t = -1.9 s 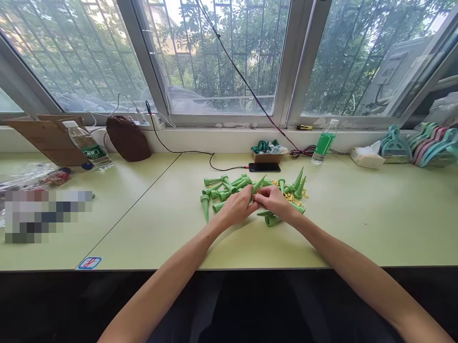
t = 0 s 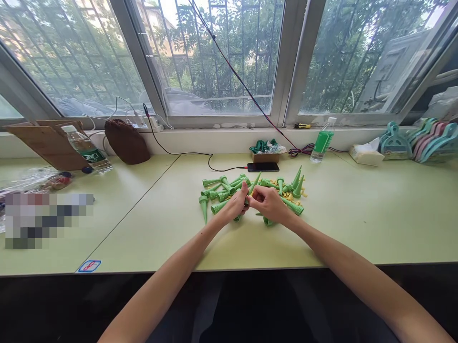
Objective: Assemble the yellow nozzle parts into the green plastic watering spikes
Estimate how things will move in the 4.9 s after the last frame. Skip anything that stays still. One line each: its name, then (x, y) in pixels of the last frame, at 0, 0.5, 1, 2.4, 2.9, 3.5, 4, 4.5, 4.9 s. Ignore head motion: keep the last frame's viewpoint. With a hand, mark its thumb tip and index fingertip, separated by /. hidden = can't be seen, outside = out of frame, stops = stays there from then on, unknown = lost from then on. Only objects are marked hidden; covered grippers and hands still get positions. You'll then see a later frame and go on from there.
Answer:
small yellow nozzle part: (250, 197) (250, 188) hidden hidden hidden hidden hidden (254, 189) (251, 190)
left hand: (248, 181)/(247, 200) (250, 182)/(245, 193) (255, 196)/(249, 203) (250, 190)/(245, 200) (251, 191)/(246, 201) (251, 192)/(246, 202) (251, 192)/(246, 202) (251, 188)/(249, 195) (250, 187)/(246, 197)
right hand: (251, 199)/(259, 203) (252, 190)/(256, 196) (264, 181)/(264, 185) (259, 194)/(256, 196) (258, 194)/(257, 196) (257, 194)/(257, 197) (258, 194)/(262, 198) (256, 188)/(256, 192) (253, 190)/(252, 194)

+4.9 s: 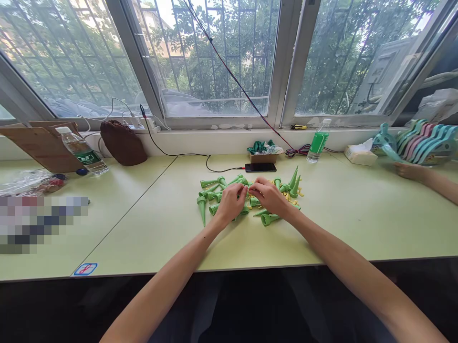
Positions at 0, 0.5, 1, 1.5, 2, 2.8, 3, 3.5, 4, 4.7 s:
green plastic watering spike: (250, 190) (250, 190) (250, 190) (250, 190) (248, 191) (242, 191) stops
left hand: (247, 187)/(244, 198) (246, 185)/(245, 194) (252, 198)/(249, 201) (254, 211)/(250, 206) (255, 206)/(250, 202) (247, 190)/(245, 188) (248, 190)/(245, 188) (248, 192)/(247, 189) (252, 195)/(249, 186) (252, 195)/(249, 188)
right hand: (250, 190)/(249, 195) (249, 192)/(248, 191) (256, 184)/(253, 184) (254, 185)/(253, 185) (254, 185)/(253, 185) (254, 185)/(252, 186) (252, 187)/(250, 188) (250, 190)/(248, 191) stops

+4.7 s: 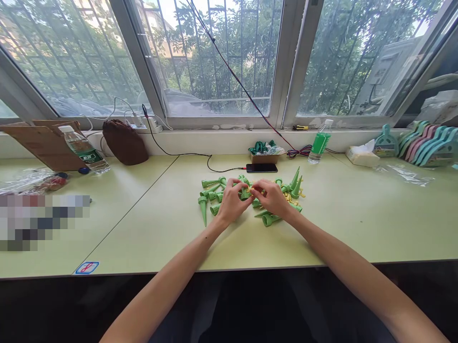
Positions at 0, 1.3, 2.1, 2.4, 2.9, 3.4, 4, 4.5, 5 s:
right hand: (251, 190)/(251, 192) (252, 192)/(251, 193) (252, 187)/(262, 198) (250, 191)/(259, 199) (250, 191)/(259, 200) (250, 193)/(255, 196) (250, 193)/(253, 195) (250, 190)/(261, 200) (250, 192)/(254, 194)

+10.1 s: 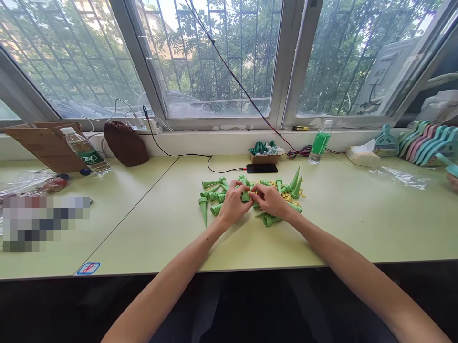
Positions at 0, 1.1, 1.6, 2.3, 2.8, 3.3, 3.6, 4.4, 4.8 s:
left hand: (252, 198)/(252, 192) (253, 198)/(252, 192) (253, 198)/(252, 192) (253, 198)/(252, 192) (253, 199)/(253, 193) (253, 200)/(253, 193) (253, 200)/(253, 193) (254, 200)/(253, 193) (259, 204)/(259, 193)
right hand: (250, 194)/(252, 196) (250, 193)/(254, 199) (250, 194)/(253, 198) (250, 193)/(254, 199) (250, 193)/(256, 200) (250, 193)/(255, 201) (250, 193)/(254, 201) (250, 191)/(257, 202) (257, 180)/(262, 193)

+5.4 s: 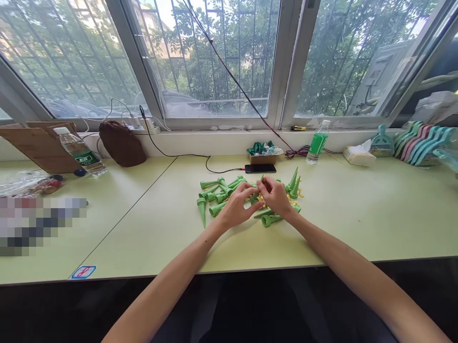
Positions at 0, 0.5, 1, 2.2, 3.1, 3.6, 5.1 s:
green plastic watering spike: (255, 193) (295, 171) (303, 164) (302, 168) (298, 175) stops
green plastic watering spike: hidden (267, 202) (267, 202) (267, 202) (267, 202) (258, 201) (260, 195)
left hand: (263, 204)/(262, 193) (260, 199)/(261, 197) (261, 200)/(260, 200) (260, 201)/(259, 204) (252, 197)/(254, 200) (250, 194)/(251, 197) (257, 197)/(250, 181)
right hand: (257, 182)/(264, 191) (297, 162)/(299, 171) (301, 162)/(303, 168) (299, 163)/(299, 171) (254, 195)/(255, 197) (253, 205)/(252, 201) (257, 183)/(257, 179)

